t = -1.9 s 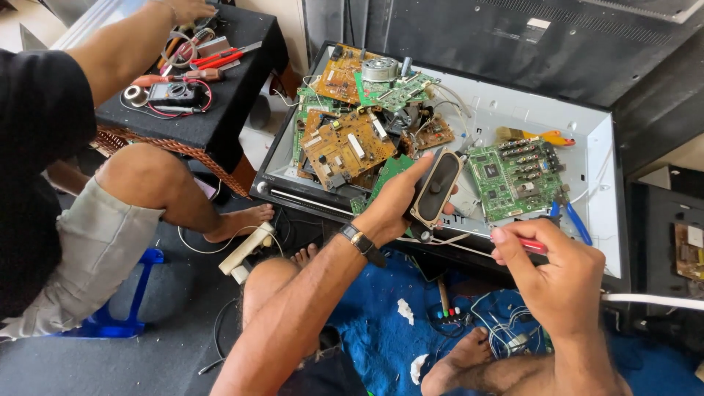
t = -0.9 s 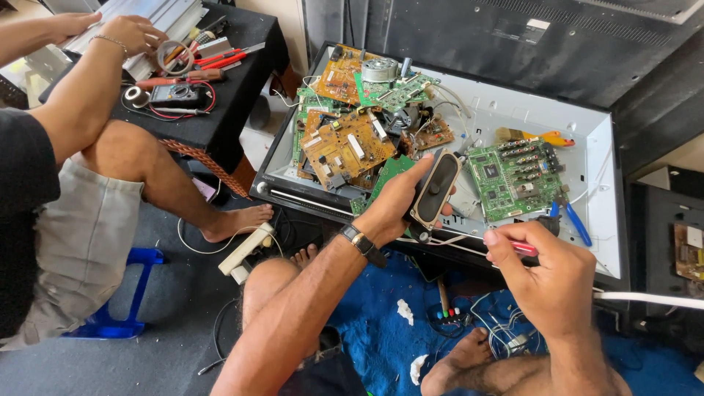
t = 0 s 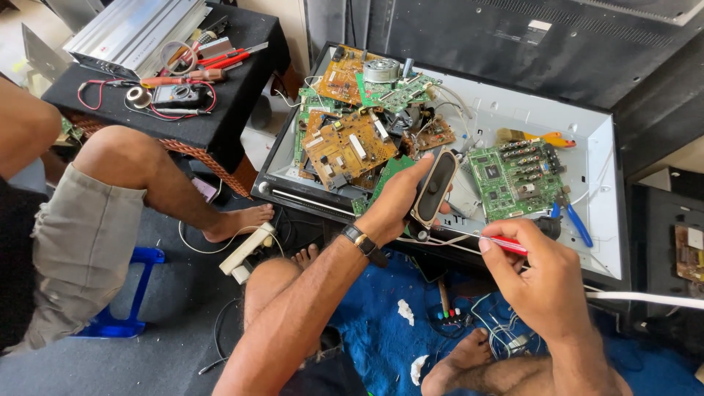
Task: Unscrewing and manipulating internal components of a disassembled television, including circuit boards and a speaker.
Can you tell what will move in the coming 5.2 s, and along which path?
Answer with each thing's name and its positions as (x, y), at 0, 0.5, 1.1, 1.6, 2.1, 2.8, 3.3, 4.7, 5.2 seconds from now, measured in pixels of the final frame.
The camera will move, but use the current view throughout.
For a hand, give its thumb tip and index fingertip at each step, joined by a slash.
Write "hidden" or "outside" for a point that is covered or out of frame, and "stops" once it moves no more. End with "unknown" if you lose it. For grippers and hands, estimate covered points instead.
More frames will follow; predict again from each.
oval TV speaker: (435, 188) (436, 189) (442, 192) (439, 186) (434, 184) (439, 184) (438, 182) (429, 174) (438, 177)
red-handled screwdriver: (488, 239) (493, 235) (494, 233) (501, 236) (433, 292) hidden hidden (444, 290) hidden
left hand: (426, 155)/(448, 179) (429, 155)/(449, 183) (439, 170)/(451, 185) (431, 163)/(450, 176) (429, 162)/(439, 168) (432, 161)/(441, 168) (431, 158)/(440, 167) (441, 165)/(439, 168) (444, 165)/(445, 168)
right hand: (487, 249)/(488, 234) (484, 244)/(496, 230) (487, 238)/(496, 225) (488, 234)/(500, 233) (424, 296)/(422, 295) (415, 319)/(414, 318) (413, 316)/(413, 314) (448, 283)/(444, 292) (418, 287)/(419, 282)

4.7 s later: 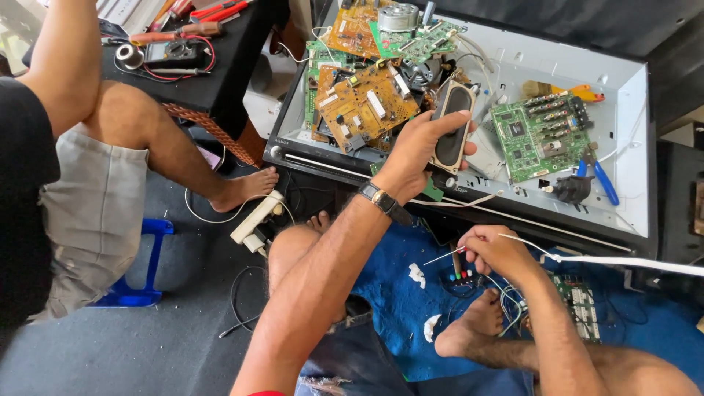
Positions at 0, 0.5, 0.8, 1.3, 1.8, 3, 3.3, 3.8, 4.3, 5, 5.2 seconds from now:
oval TV speaker: (451, 125) (461, 128) (461, 132) (456, 132) (464, 123) (474, 132) (475, 128) (477, 128) (476, 134) stops
red-handled screwdriver: (460, 251) hidden hidden hidden (435, 242) (548, 164) (551, 165) (564, 168) stops
left hand: (467, 113)/(461, 119) (471, 112)/(469, 119) (468, 112)/(470, 122) (463, 112)/(465, 123) (469, 102)/(477, 114) (482, 116)/(485, 121) (491, 124)/(487, 117) (495, 127)/(489, 116) (492, 131)/(487, 119) stops
right hand: (464, 243)/(460, 253) (430, 249)/(430, 245) (419, 231)/(420, 235) (412, 232)/(410, 237) (433, 242)/(431, 239) (570, 175)/(558, 160) (573, 178)/(559, 164) (587, 181)/(579, 165) (581, 184)/(576, 167) stops

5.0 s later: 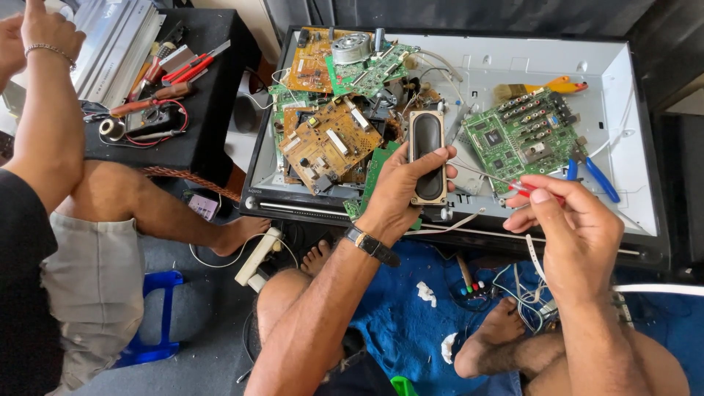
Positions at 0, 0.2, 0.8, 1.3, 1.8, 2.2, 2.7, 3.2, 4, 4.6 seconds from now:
oval TV speaker: (428, 157) (428, 158) (424, 156) (427, 156) (431, 154) (415, 149) (418, 153) (422, 154) (432, 160) (432, 160)
red-handled screwdriver: (514, 186) (513, 185) (498, 193) (494, 195) (492, 201) (492, 210) (488, 225) (485, 228) (486, 226) (492, 227)
left hand: (440, 155)/(436, 140) (440, 155)/(437, 142) (434, 152)/(432, 140) (444, 156)/(436, 145) (441, 142)/(441, 141) (396, 126)/(420, 129) (402, 128)/(422, 135) (409, 130)/(425, 140) (423, 137)/(433, 146) (420, 137)/(433, 147)
right hand: (534, 197)/(526, 181) (534, 197)/(525, 181) (508, 211)/(509, 186) (500, 207)/(492, 192) (513, 202)/(489, 205) (509, 217)/(492, 211) (492, 231)/(484, 221) (488, 235)/(481, 222) (497, 226)/(482, 218) (491, 233)/(485, 222)

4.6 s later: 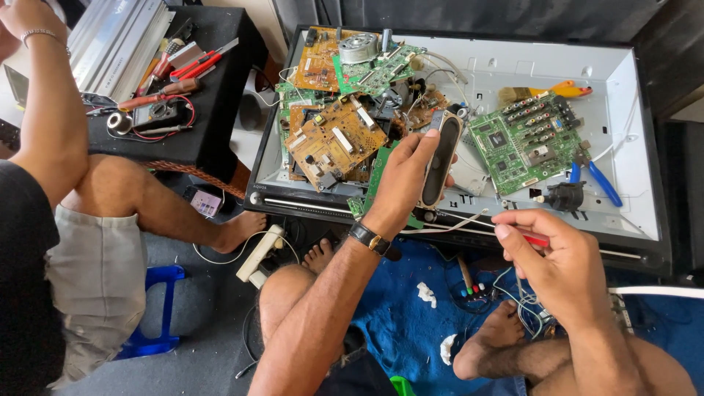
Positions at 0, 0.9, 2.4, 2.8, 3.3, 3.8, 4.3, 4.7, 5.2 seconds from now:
oval TV speaker: (441, 160) (443, 161) (459, 178) (453, 175) (454, 175) (455, 173) (455, 174) (453, 169) (444, 167)
red-handled screwdriver: (500, 229) (500, 230) (551, 204) (548, 206) (551, 205) (548, 205) (549, 206) (550, 204) (540, 207)
left hand: (430, 136)/(442, 146) (436, 137)/(446, 149) (473, 181)/(476, 167) (474, 179)/(469, 158) (478, 181)/(472, 155) (474, 178)/(471, 158) (473, 175)/(471, 159) (469, 172)/(470, 156) (461, 160)/(463, 159)
right hand: (500, 234)/(494, 223) (497, 230)/(493, 226) (565, 205)/(561, 199) (559, 209)/(560, 201) (560, 209)/(561, 201) (556, 211)/(558, 200) (556, 212)/(557, 200) (559, 211)/(562, 201) (543, 215)/(549, 203)

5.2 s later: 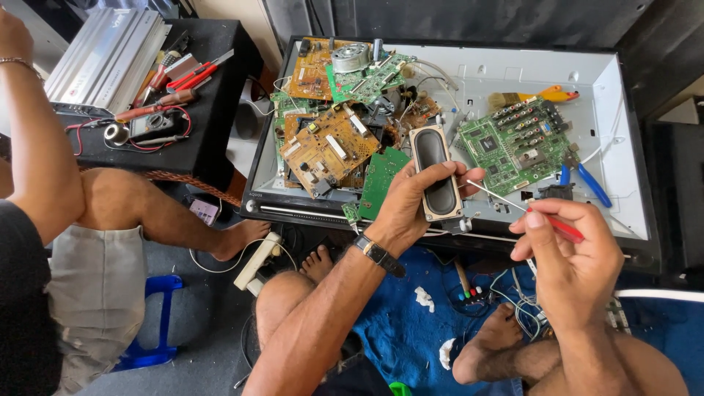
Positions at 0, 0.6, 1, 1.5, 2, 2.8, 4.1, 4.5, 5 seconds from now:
oval TV speaker: (435, 174) (435, 173) (435, 173) (433, 174) (440, 177) (441, 181) (442, 186) (427, 171) (426, 172)
red-handled screwdriver: (528, 211) (516, 209) (511, 212) (511, 211) (523, 207) (528, 211) (526, 214) (508, 228) (500, 232)
left hand: (450, 167)/(453, 165) (450, 169)/(455, 167) (449, 170)/(456, 168) (445, 168)/(452, 166) (453, 175)/(460, 170) (459, 181)/(457, 175) (461, 186)/(458, 170) (406, 141)/(433, 150) (406, 141)/(434, 150)
right hand: (531, 219)/(536, 207) (518, 219)/(523, 206) (508, 220)/(518, 207) (509, 221)/(519, 208) (524, 217)/(533, 204) (533, 219)/(538, 207) (528, 215)/(528, 218) (507, 234)/(514, 227) (500, 238)/(506, 228)

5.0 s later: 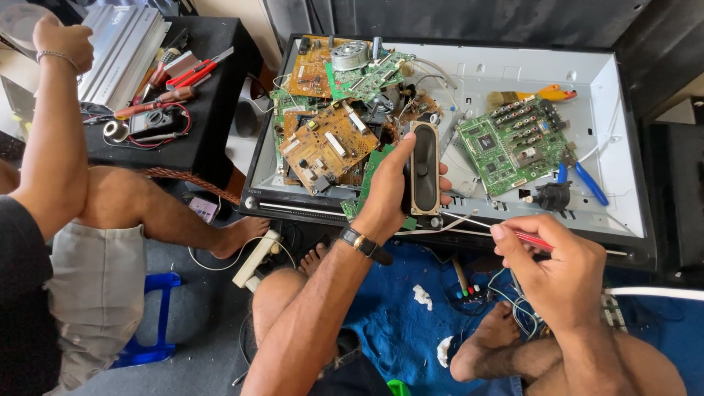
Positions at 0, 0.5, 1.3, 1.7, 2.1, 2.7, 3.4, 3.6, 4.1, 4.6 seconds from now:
red-handled screwdriver: (498, 229) (494, 229) (489, 229) (487, 228) (480, 231) (479, 229) (476, 228) (476, 231) (464, 235) (467, 231)
left hand: (405, 138)/(433, 148) (407, 138)/(434, 152) (414, 141)/(429, 150) (417, 143)/(431, 152) (418, 143)/(429, 156) (422, 141)/(429, 159) (424, 142)/(427, 160) (421, 141)/(426, 158) (428, 147)/(423, 164) (422, 142)/(423, 159)
right hand: (498, 234)/(505, 225) (494, 235)/(502, 228) (489, 241)/(491, 226) (483, 242)/(494, 219) (478, 238)/(487, 233) (478, 237)/(488, 232) (479, 239)/(487, 227) (475, 234)/(488, 237) (466, 242)/(474, 245) (466, 244)/(478, 242)

